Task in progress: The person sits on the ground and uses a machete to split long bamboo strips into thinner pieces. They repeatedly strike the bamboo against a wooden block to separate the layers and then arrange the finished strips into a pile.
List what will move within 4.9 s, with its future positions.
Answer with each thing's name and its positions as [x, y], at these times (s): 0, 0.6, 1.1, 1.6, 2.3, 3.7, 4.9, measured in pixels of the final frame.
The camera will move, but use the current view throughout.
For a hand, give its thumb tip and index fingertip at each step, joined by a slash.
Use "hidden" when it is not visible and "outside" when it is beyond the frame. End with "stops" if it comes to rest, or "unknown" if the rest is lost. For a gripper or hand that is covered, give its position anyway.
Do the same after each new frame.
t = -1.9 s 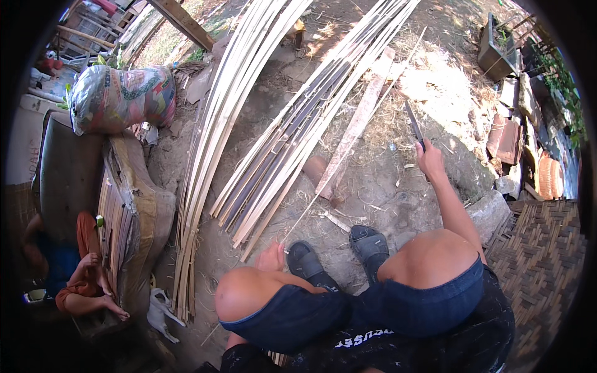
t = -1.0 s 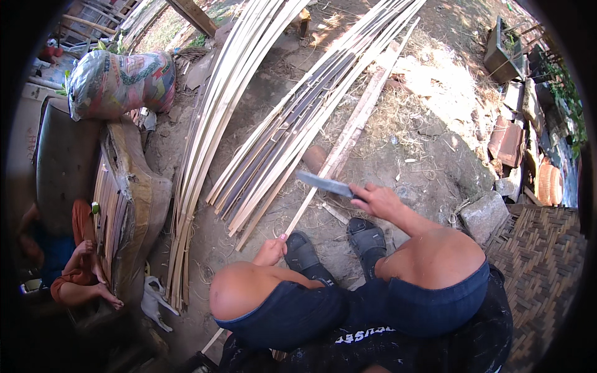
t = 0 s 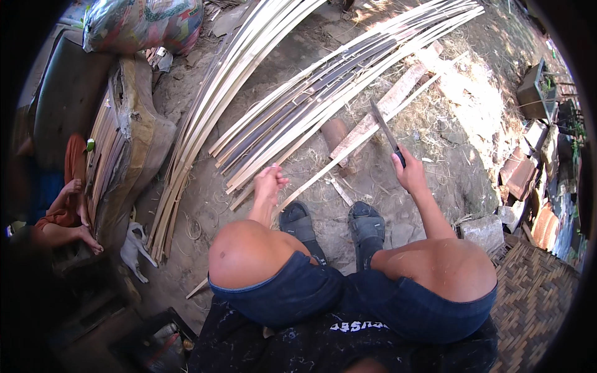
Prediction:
machete with black handle: [388, 133] [443, 132] [365, 150] [388, 131] [419, 127] [384, 137] [407, 120]
long thin bamboo strip: [298, 192] [307, 176] [303, 179] [289, 194] [308, 171] [290, 189] [301, 182]
left hand: [275, 164]/[282, 168] [295, 192]/[290, 197] [289, 189]/[287, 206] [271, 203]/[271, 218] [302, 177]/[295, 186] [283, 193]/[279, 210] [300, 184]/[299, 196]
right hand: [395, 157]/[400, 146] [431, 149]/[434, 146] [388, 166]/[392, 155] [396, 154]/[400, 145] [420, 149]/[425, 141] [392, 161]/[396, 152] [413, 144]/[415, 138]

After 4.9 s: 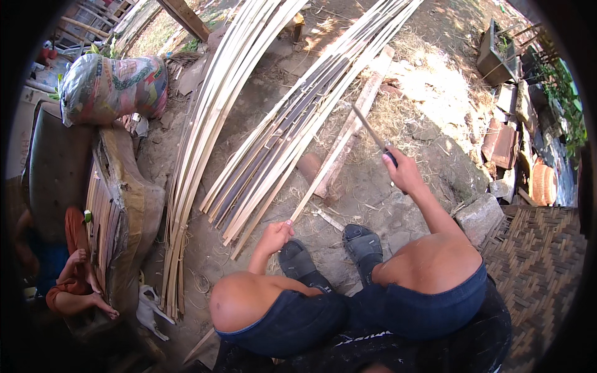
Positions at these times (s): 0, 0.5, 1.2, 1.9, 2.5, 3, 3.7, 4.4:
machete with black handle: [374, 135] [329, 196] [333, 189] [353, 162] [385, 143] [394, 145] [325, 200] [371, 156]
long thin bamboo strip: [292, 220] [289, 218] [297, 213] [278, 235] [267, 241] [279, 234] [267, 236] [220, 263]
left hand: [290, 222]/[292, 234] [286, 219]/[289, 232] [299, 215]/[294, 219] [278, 233]/[277, 248] [266, 241]/[268, 253] [291, 218]/[289, 224] [285, 211]/[286, 228] [263, 217]/[261, 224]
right hand: [386, 157]/[387, 150] [376, 171]/[379, 160] [355, 209]/[355, 195] [368, 184]/[371, 172] [392, 165]/[395, 156] [395, 165]/[398, 158] [355, 205]/[357, 194] [381, 174]/[384, 164]

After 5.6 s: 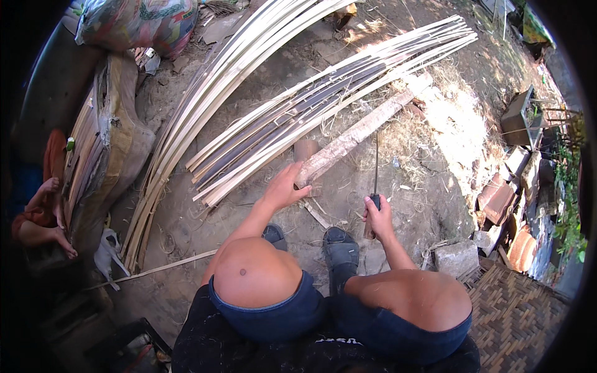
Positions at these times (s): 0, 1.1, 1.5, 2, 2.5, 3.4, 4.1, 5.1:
machete with black handle: [376, 179] [348, 182] [324, 238] [330, 170] [279, 244] [325, 164] [282, 243] [315, 190]
long thin bamboo strip: hidden [328, 31] [391, 117] [385, 125] [385, 124] [387, 125] [389, 125] [364, 137]
left hand: [311, 189]/[300, 162] [296, 46]/[296, 61] [372, 128]/[364, 132] [376, 134]/[372, 135] [380, 132]/[374, 131] [376, 134]/[374, 132] [379, 133]/[377, 134] [271, 195]/[272, 204]
right hand: [366, 199]/[367, 200] [344, 215]/[351, 210] [326, 248]/[322, 230] [342, 212]/[340, 214] [324, 250]/[323, 249] [339, 208]/[336, 213] [324, 233]/[321, 234] [354, 195]/[357, 184]

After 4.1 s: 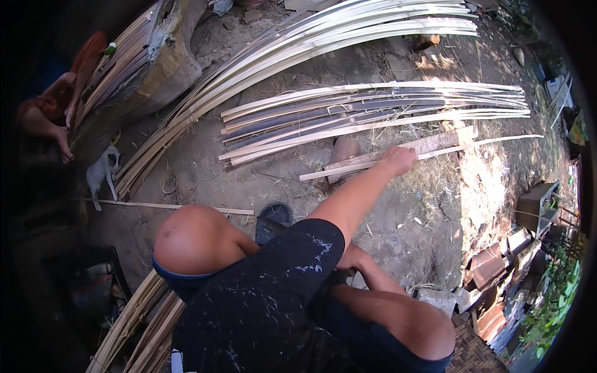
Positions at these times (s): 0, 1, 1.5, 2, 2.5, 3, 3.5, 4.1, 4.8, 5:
machete with black handle: [285, 227] [336, 188] [364, 182] [421, 178] [360, 175] [373, 180] [376, 175] [369, 172] [337, 186] [364, 178]
long thin bamboo strip: [424, 156] [399, 157] [399, 160] [373, 163] [360, 164] [337, 165] [332, 166] [328, 166] [317, 172] [310, 175]
left hand: [413, 159]/[409, 159] [292, 177]/[288, 185] [286, 182]/[276, 182] [276, 188]/[267, 195] [257, 191]/[250, 198] [237, 187]/[229, 196] [250, 182]/[243, 193] [271, 180]/[265, 179] [278, 185]/[273, 194] [270, 188]/[266, 198]
right hand: [329, 232]/[325, 232] [370, 207]/[376, 198] [366, 213]/[376, 203] [409, 196]/[414, 194] [372, 204]/[381, 195] [374, 207]/[382, 198] [391, 197]/[396, 192] [379, 202]/[386, 193] [359, 210]/[365, 202] [406, 200]/[411, 195]

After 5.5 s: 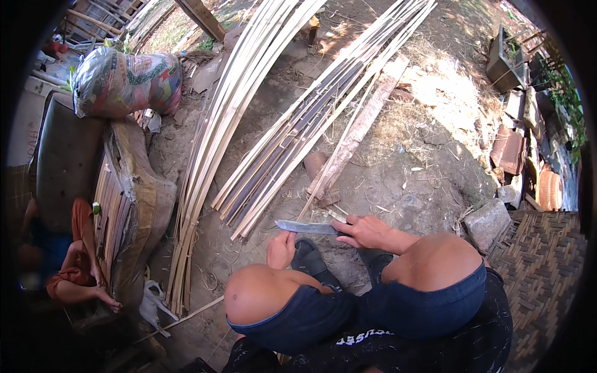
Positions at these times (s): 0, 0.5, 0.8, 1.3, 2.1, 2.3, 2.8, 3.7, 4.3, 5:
machete with black handle: [312, 228] [319, 216] [358, 160] [379, 144] [331, 191] [380, 139] [390, 136] [352, 163] [366, 156] [341, 179]
long thin bamboo strip: [305, 209] [298, 220] [299, 216] [299, 213] [289, 216] [280, 237] [294, 209] [292, 213] [276, 235] [299, 213]
left hand: [294, 232]/[292, 235] [286, 232]/[290, 248] [292, 229]/[287, 235] [287, 229]/[286, 239] [275, 230]/[277, 246] [270, 247]/[270, 256] [292, 214]/[291, 225] [289, 215]/[293, 226] [273, 237]/[276, 247] [302, 214]/[301, 217]
right hand: [341, 239]/[338, 224] [351, 220]/[350, 208] [371, 181]/[374, 170] [388, 165]/[391, 158] [377, 172]/[380, 162] [384, 164]/[387, 160] [397, 156]/[401, 149] [366, 184]/[369, 173] [377, 175]/[380, 163] [360, 196]/[360, 184]

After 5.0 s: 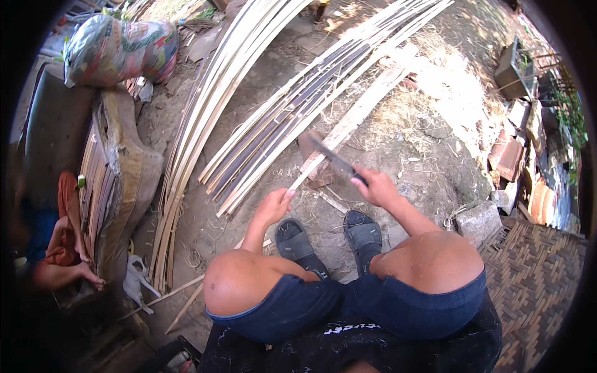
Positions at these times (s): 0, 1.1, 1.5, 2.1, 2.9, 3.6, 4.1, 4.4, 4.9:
machete with black handle: [338, 161] [378, 134] [391, 133] [332, 170] [318, 190] [346, 157] [375, 161] [370, 153] [367, 153]
long thin bamboo strip: [290, 191] [250, 223] [265, 204] [261, 214] [260, 218] [263, 218] [175, 246] [129, 235] [217, 263]
left hand: [294, 192]/[292, 195] [248, 224]/[249, 234] [277, 198]/[270, 201] [273, 200]/[271, 216] [288, 194]/[283, 195] [281, 194]/[283, 211] [262, 148]/[261, 159] [279, 144]/[264, 149] [206, 252]/[197, 240]
right hand: [356, 180]/[357, 168] [388, 156]/[392, 146] [395, 153]/[398, 147] [359, 184]/[361, 171] [346, 206]/[346, 193] [366, 178]/[370, 168] [373, 171]/[375, 164] [373, 163]/[374, 153] [373, 167]/[374, 159]

